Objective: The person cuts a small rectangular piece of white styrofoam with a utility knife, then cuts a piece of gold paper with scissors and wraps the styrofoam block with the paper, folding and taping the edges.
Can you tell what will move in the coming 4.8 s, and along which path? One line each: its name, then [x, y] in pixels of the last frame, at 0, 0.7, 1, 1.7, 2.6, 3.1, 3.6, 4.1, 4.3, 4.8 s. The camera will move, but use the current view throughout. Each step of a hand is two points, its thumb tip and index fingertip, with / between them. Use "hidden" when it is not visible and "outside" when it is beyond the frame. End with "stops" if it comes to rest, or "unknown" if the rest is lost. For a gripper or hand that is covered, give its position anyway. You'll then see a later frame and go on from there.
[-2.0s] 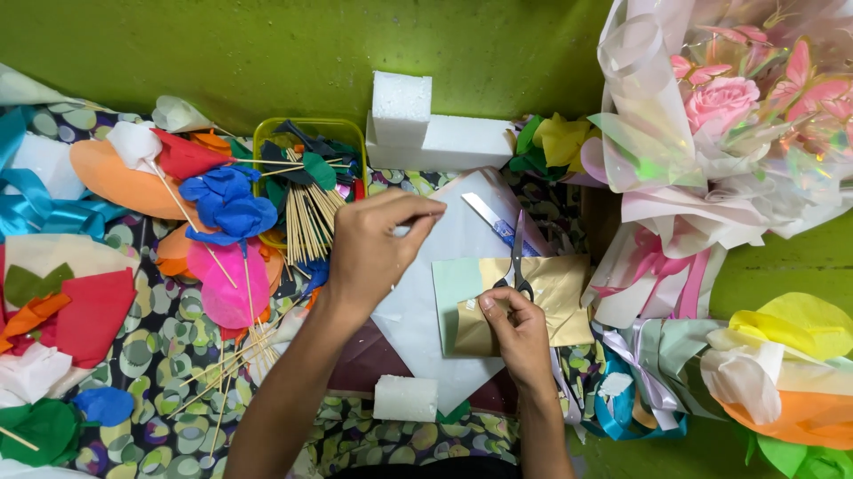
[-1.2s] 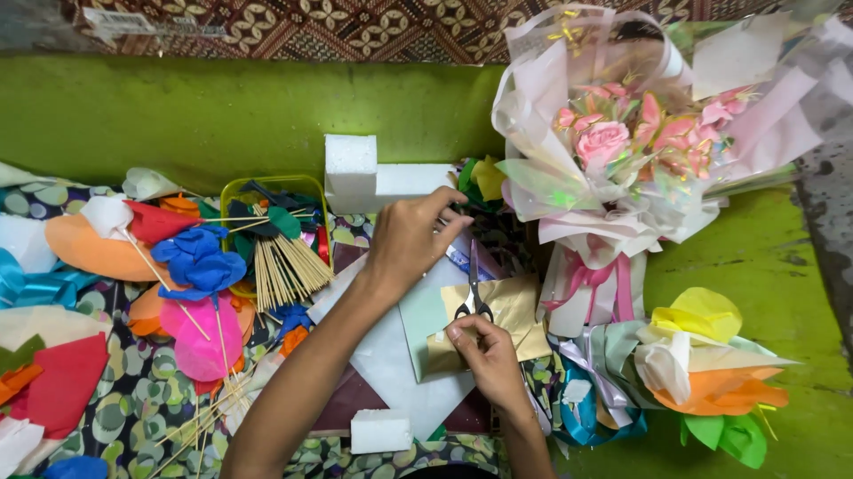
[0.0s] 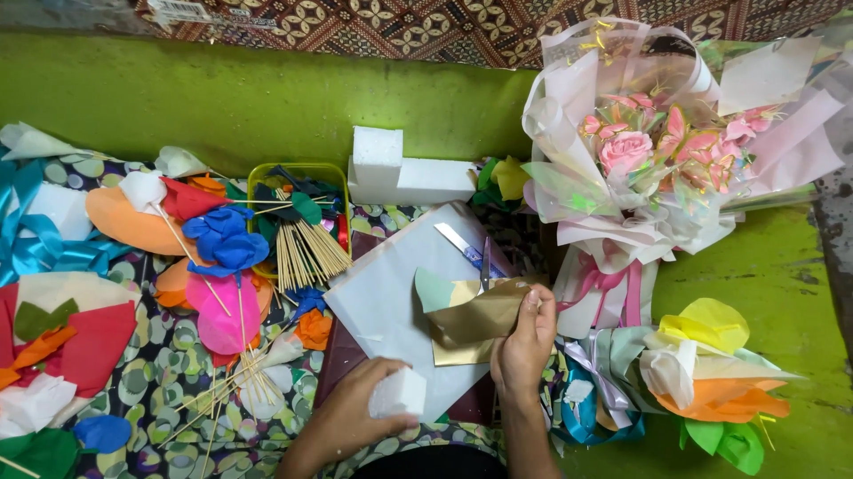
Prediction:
small white styrofoam block: [399, 394] [409, 292] [418, 294] [423, 263] [446, 277] [457, 295] [473, 295] [471, 299] [464, 296] [457, 293]
mint green and gold paper strip: [473, 310] [442, 293] [453, 293] [447, 293] [447, 294] [467, 307] [471, 289] [466, 307] [458, 306] [453, 302]
left hand: [417, 420]/[409, 369] [413, 319]/[412, 274] [415, 306]/[416, 279] [420, 277]/[417, 270] [442, 291]/[435, 250] [456, 330]/[434, 271] [463, 315]/[452, 284] [454, 306]/[464, 277] [439, 302]/[457, 278] [422, 290]/[444, 288]
right hand: [537, 295]/[524, 292] [439, 353]/[435, 345] [469, 344]/[476, 338] [480, 326]/[456, 333] [470, 303]/[476, 271] [483, 312]/[470, 280] [469, 334]/[490, 275] [498, 311]/[487, 270] [480, 309]/[470, 273] [461, 317]/[452, 292]

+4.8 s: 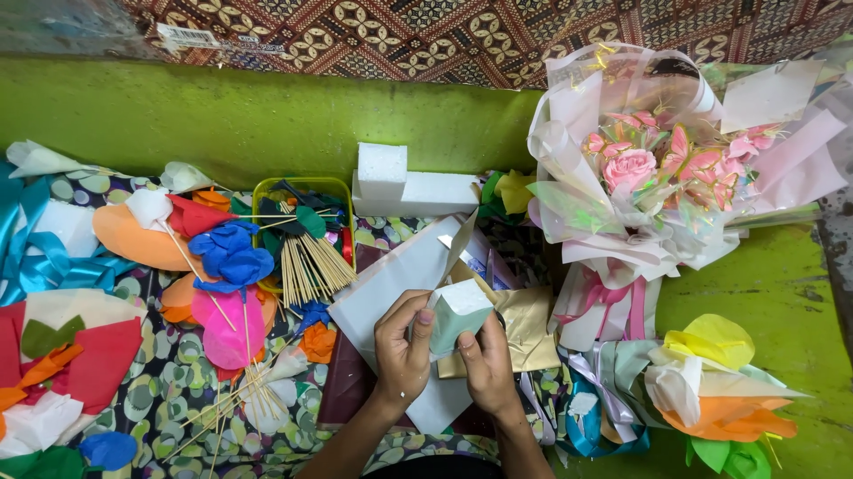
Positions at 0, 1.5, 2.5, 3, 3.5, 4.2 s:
small white styrofoam block: [460, 311] [447, 323] [458, 307] [455, 308] [465, 310] [468, 294]
mint green and gold paper strip: [456, 319] [444, 309] [449, 303] [448, 294] [416, 296] [454, 337]
left hand: [426, 310]/[447, 305] [444, 309]/[432, 303] [426, 319]/[430, 299] [420, 314]/[425, 302] [420, 319]/[425, 316] [444, 330]/[436, 319]
right hand: [464, 334]/[455, 308] [451, 313]/[439, 300] [448, 329]/[461, 288] [446, 330]/[456, 293] [458, 323]/[463, 296] [490, 315]/[483, 280]

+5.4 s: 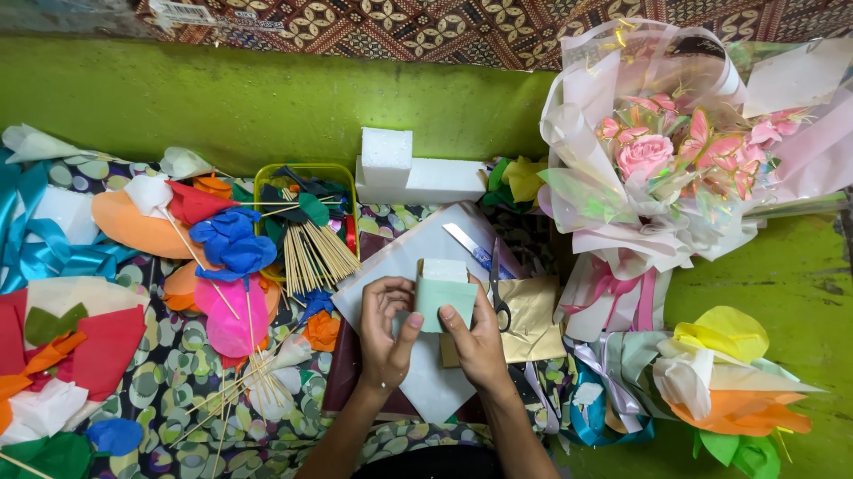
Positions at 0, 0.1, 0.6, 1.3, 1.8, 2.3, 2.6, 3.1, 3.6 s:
small white styrofoam block: [444, 290] [436, 295] [418, 293] [396, 301] [399, 306] [396, 316] [389, 328] [387, 342] [406, 348]
mint green and gold paper strip: [445, 305] [437, 310] [428, 312] [420, 321] [419, 322] [427, 328] [431, 338] [438, 358] [448, 340]
left hand: [420, 314]/[402, 279] [421, 310]/[413, 272] [420, 311]/[412, 281] [423, 339]/[412, 281] [413, 331]/[409, 284] [411, 358]/[426, 294] [410, 373]/[415, 310] [400, 400]/[404, 328] [430, 395]/[424, 336]
right hand: [445, 305]/[447, 268] [435, 309]/[436, 273] [428, 314]/[440, 297] [436, 327]/[446, 327] [432, 320]/[439, 324] [442, 321]/[450, 321] [448, 326]/[459, 328] [482, 339]/[484, 335] [464, 312]/[466, 317]

